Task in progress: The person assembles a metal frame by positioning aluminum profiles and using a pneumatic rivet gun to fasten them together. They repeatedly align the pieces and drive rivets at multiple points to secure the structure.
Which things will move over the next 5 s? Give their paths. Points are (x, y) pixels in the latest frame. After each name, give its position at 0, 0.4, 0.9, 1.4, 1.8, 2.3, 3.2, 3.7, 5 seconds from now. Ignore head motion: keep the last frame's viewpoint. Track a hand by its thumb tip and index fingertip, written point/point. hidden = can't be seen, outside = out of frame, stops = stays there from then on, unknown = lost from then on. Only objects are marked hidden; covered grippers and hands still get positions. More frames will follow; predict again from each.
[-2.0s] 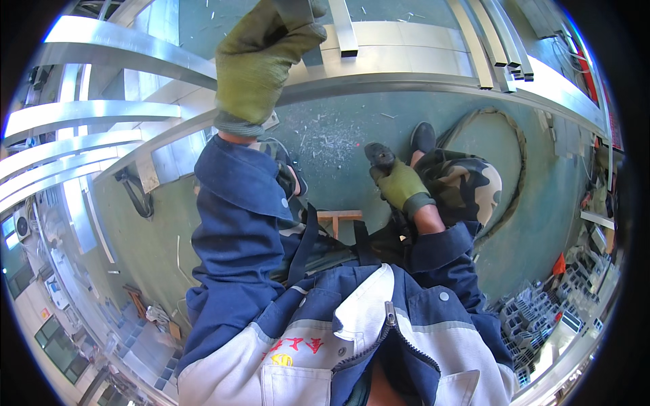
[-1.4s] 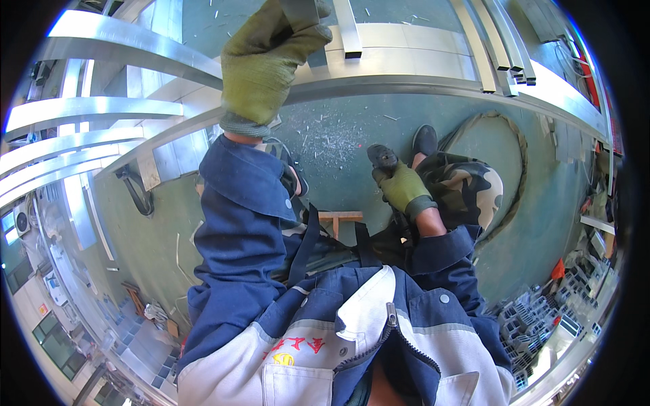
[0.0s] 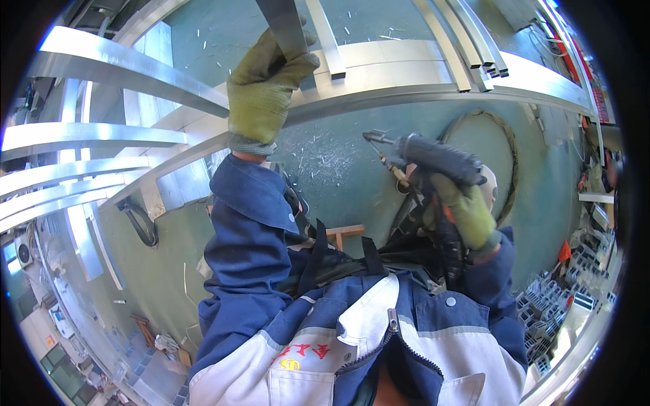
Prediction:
gray handheld welding gun: (437, 160) (447, 119) (419, 107) (415, 106) (414, 106) (413, 108) (428, 124) (420, 151) (280, 167)
square aluminum tube: (281, 20) (270, 1) outside outside outside outside outside outside outside
left hand: (311, 64)/(292, 24) (310, 65)/(293, 27) (304, 68)/(285, 32) (303, 69)/(284, 32) (304, 66)/(282, 32) (307, 65)/(285, 29) (306, 65)/(291, 28) (321, 55)/(319, 13) (346, 7)/outside
right hand: (437, 181)/(428, 166) (458, 141)/(432, 138) (414, 136)/(396, 124) (403, 160)/(392, 118) (410, 130)/(392, 121) (410, 125)/(389, 121) (423, 152)/(407, 141) (421, 184)/(406, 154) (294, 209)/(312, 139)

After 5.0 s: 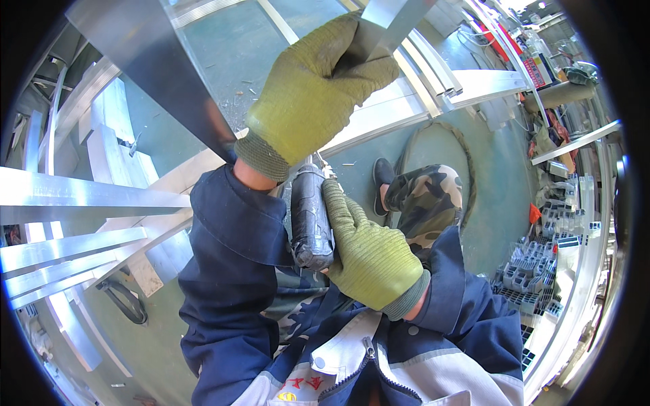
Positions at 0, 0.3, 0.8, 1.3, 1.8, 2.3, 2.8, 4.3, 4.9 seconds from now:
gray handheld welding gun: (310, 215) (309, 216) (309, 217) (309, 221) (316, 227) (377, 222) (373, 200) (387, 193) (386, 192)
square aluminum tube: (384, 25) (386, 25) (387, 31) (382, 30) (379, 31) (372, 30) (285, 31) stops
square aluminum tube: (276, 20) (276, 20) (276, 20) (276, 20) (276, 20) (276, 20) (276, 20) (297, 74) (301, 42)
left hand: (394, 74)/(382, 51) (393, 77)/(381, 48) (374, 84)/(399, 60) (389, 72)/(387, 52) (385, 59)/(382, 48) (379, 62)/(373, 39) (363, 152)/(349, 110) (325, 61)/(325, 64) (381, 95)/(361, 75)
right hand: (331, 251)/(336, 184) (328, 251)/(334, 185) (327, 257)/(335, 185) (331, 256)/(336, 191) (338, 262)/(340, 196) (387, 255)/(394, 198) (374, 215)/(375, 194) (389, 205)/(384, 196) (390, 202)/(382, 197)

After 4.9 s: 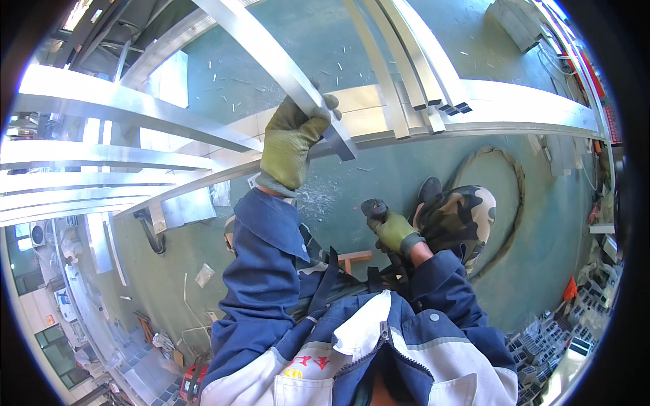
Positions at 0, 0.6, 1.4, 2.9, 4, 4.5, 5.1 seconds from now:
gray handheld welding gun: (375, 211) (373, 210) (374, 211) (374, 211) (374, 211) (373, 211) (422, 198)
square aluminum tube: (266, 51) (246, 51) (269, 58) (282, 76) (278, 75) (283, 80) (276, 64)
left hand: (323, 109)/(314, 84) (314, 115)/(292, 82) (320, 121)/(299, 85) (318, 120)/(303, 86) (317, 119)/(299, 85) (319, 121)/(298, 85) (320, 117)/(304, 84)
right hand: (371, 223)/(372, 214) (368, 221)/(373, 220) (370, 224)/(373, 216) (367, 221)/(372, 219) (367, 223)/(372, 221) (367, 222)/(372, 220) (418, 219)/(410, 206)

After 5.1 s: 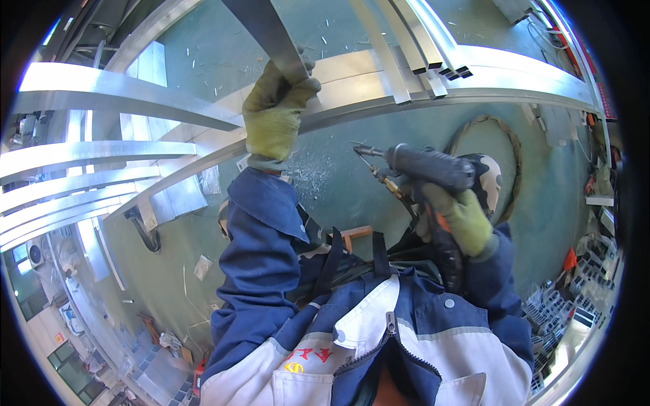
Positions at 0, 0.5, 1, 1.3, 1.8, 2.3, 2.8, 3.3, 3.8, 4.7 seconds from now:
gray handheld welding gun: (429, 167) (432, 112) (426, 108) (423, 107) (423, 107) (421, 107) (424, 106) (424, 106) (423, 106) (417, 105)
square aluminum tube: (264, 26) (241, 17) (233, 13) (201, 6) (194, 4) (197, 5) (198, 5) (196, 6) (200, 8) (203, 7)
left hand: (313, 85)/(294, 51) (312, 87)/(293, 54) (313, 88)/(293, 55) (309, 89)/(296, 65) stops
right hand: (427, 189)/(416, 176) (448, 128)/(421, 131) (442, 124)/(412, 134) (431, 123)/(406, 130) (430, 126)/(405, 133) (429, 125)/(406, 131) (434, 128)/(408, 128) (434, 130)/(408, 129) (436, 130)/(407, 128) (425, 127)/(399, 121)

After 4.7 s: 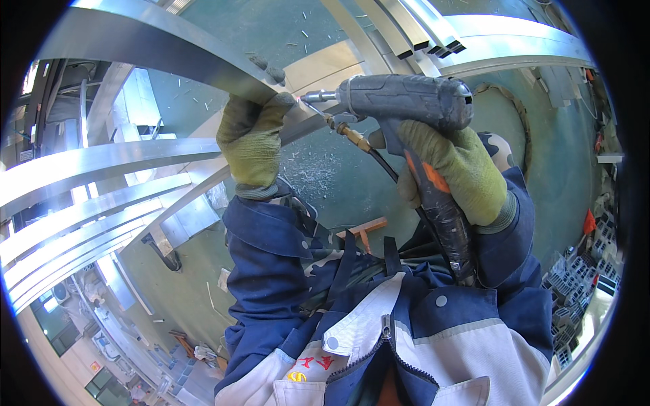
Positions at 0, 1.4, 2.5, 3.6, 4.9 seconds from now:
gray handheld welding gun: (403, 99) (411, 122) (384, 138) (366, 187) (271, 197)
square aluminum tube: (154, 43) (206, 27) (270, 7) (320, 63) outside
left hand: (285, 98)/(262, 74) (287, 93)/(259, 64) (271, 79)/(249, 35) outside outside
right hand: (414, 126)/(387, 119) (416, 150)/(391, 143) (374, 177)/(368, 157) (353, 235)/(357, 192) (297, 242)/(294, 163)

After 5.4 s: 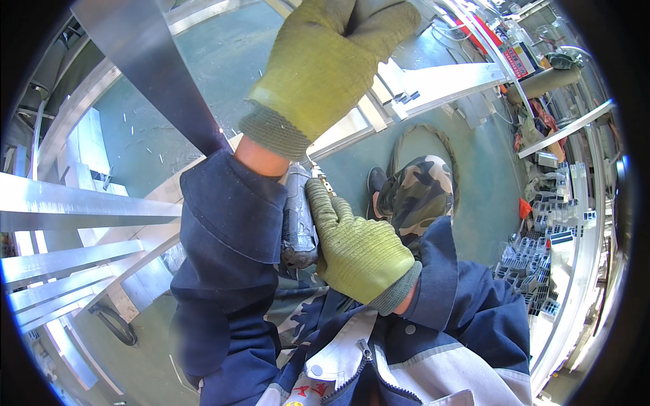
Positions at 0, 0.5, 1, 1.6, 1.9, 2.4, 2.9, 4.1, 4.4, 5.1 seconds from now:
gray handheld welding gun: (299, 216) (304, 220) (307, 222) (380, 217) (387, 206) (371, 200) (371, 202) (364, 176) stops
square aluminum tube: (368, 8) (365, 14) (361, 15) (342, 100) (341, 85) (233, 8) stops
bundle of square aluminum tubes: (389, 81) (389, 81) (389, 81) (389, 81) (389, 81) (389, 81) (389, 81) (359, 27) (350, 26) (328, 30)
left hand: (408, 22)/(386, 29) (415, 22)/(401, 26) (407, 21)/(399, 17) (388, 19)/(380, 1) (357, 35)/(335, 10) (351, 276)/(339, 276) (380, 296)/(377, 300) (343, 58)/(296, 46) (355, 57)/(300, 31) (335, 49)/(277, 39)
right hand: (323, 258)/(322, 181) (322, 260)/(326, 184) (325, 260)/(332, 190) (391, 251)/(394, 193) (393, 231)/(394, 193) (375, 213)/(374, 194) (374, 201)/(371, 189) (367, 186)/(363, 185) stops

